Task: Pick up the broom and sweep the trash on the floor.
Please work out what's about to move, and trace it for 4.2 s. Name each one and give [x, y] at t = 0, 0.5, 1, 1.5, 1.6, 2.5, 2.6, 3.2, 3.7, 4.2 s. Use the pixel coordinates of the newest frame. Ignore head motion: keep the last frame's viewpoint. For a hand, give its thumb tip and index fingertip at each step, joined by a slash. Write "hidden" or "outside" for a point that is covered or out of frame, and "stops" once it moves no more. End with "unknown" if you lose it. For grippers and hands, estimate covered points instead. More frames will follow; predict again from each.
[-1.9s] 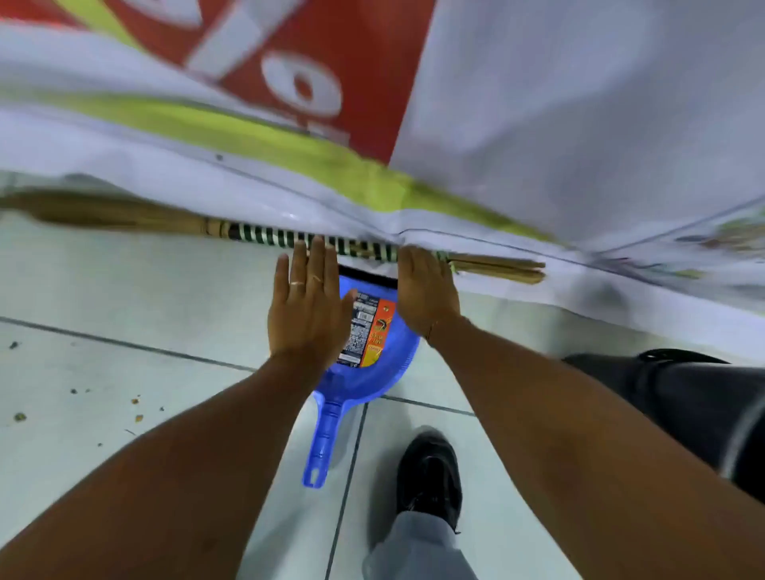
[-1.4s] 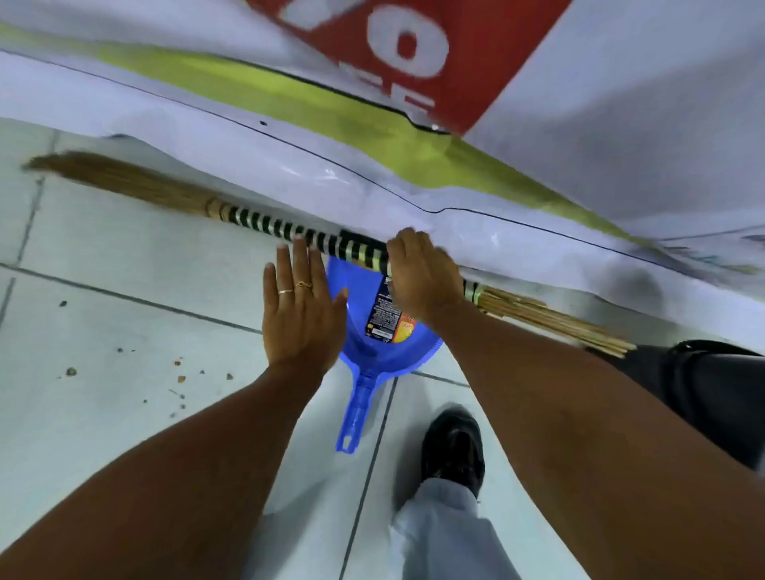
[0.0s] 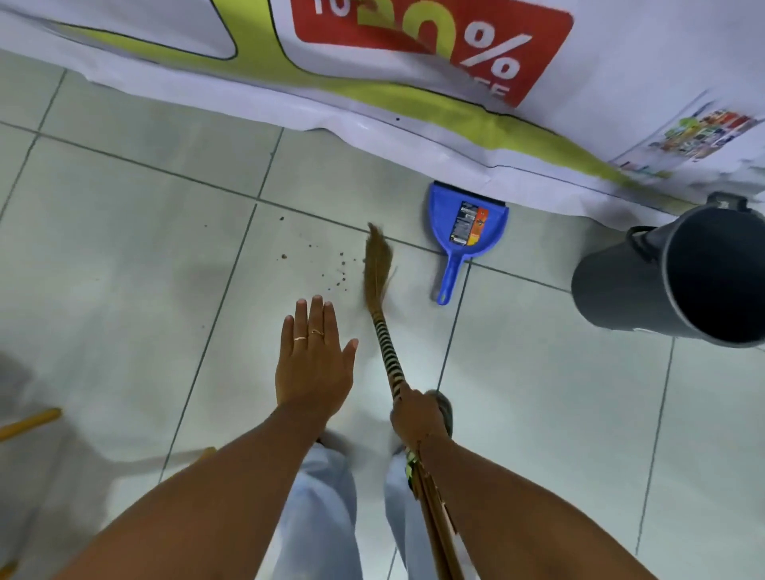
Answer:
straw broom with striped handle: [386, 344] [297, 318] [263, 377] [277, 247] [304, 210] [343, 193] [353, 195] [275, 164] [320, 180] [332, 301]
small pile of brown crumbs: [329, 265] [279, 257] [269, 251] [269, 251] [269, 251] [270, 220] [278, 236] [276, 246] [276, 246] [281, 263]
left hand: [353, 344]/[321, 317] [243, 335]/[212, 298] [198, 350]/[167, 314] [186, 290]/[154, 256] [207, 270]/[176, 242] [308, 184]/[274, 173] [313, 185]/[281, 189] [275, 223]/[239, 216] [281, 255]/[254, 270] [277, 312]/[258, 335]
right hand: [402, 403]/[402, 394] [321, 394]/[327, 378] [275, 428]/[280, 430] [294, 308]/[295, 301] [325, 260]/[327, 261] [412, 214]/[397, 212] [437, 214]/[414, 211] [328, 155]/[318, 161] [429, 202]/[406, 192] [380, 347]/[376, 336]

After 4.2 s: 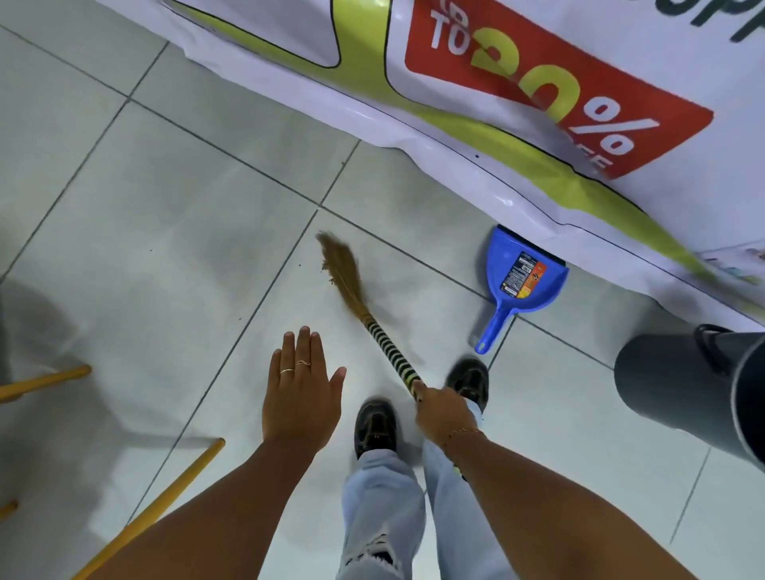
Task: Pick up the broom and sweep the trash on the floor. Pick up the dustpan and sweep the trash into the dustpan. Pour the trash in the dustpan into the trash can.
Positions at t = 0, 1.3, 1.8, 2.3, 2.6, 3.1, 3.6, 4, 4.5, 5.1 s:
straw broom with striped handle: [385, 343] [550, 277] [448, 288] [386, 309] [383, 342] [379, 348] [356, 306] [530, 304] [724, 390] [707, 428]
blue plastic dustpan: [519, 280] [521, 279] [409, 306] [286, 337] [277, 330] [268, 336] [293, 302] [397, 277] [738, 301] outside
small pile of brown crumbs: [331, 279] hidden [313, 274] [313, 274] [291, 301] [255, 344] [279, 320] [352, 287] [605, 295] hidden
left hand: [339, 357]/[309, 366] [508, 323]/[493, 308] [396, 361]/[382, 353] [262, 390]/[249, 377] [248, 377]/[233, 357] [235, 385]/[223, 363] [277, 369]/[262, 354] [362, 357]/[346, 332] [682, 367]/[664, 334] outside
right hand: [422, 400]/[418, 384] [575, 334]/[579, 322] [471, 327]/[477, 311] [396, 338]/[394, 308] [409, 366]/[395, 335] [409, 369]/[392, 340] [372, 351]/[372, 318] [540, 365]/[551, 321] [740, 433]/[737, 410] [738, 475]/[730, 444]

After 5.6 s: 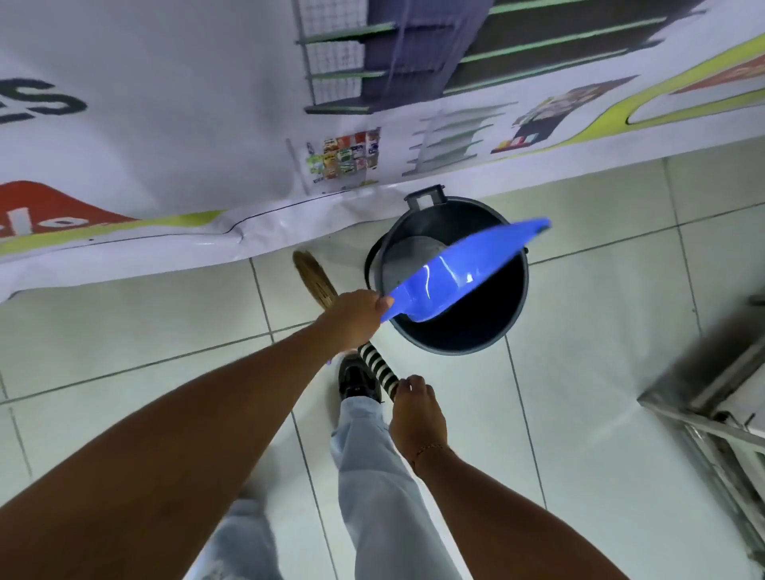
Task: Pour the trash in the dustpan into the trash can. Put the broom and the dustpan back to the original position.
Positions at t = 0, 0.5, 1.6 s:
straw broom with striped handle: [380, 368] [280, 317] [188, 247]
blue plastic dustpan: [454, 275] [154, 348] [238, 298]
left hand: [383, 298]/[375, 313] [107, 455]/[103, 434] [248, 349]/[232, 342]
right hand: [405, 401]/[400, 383] [296, 326]/[290, 303] [285, 263]/[279, 248]

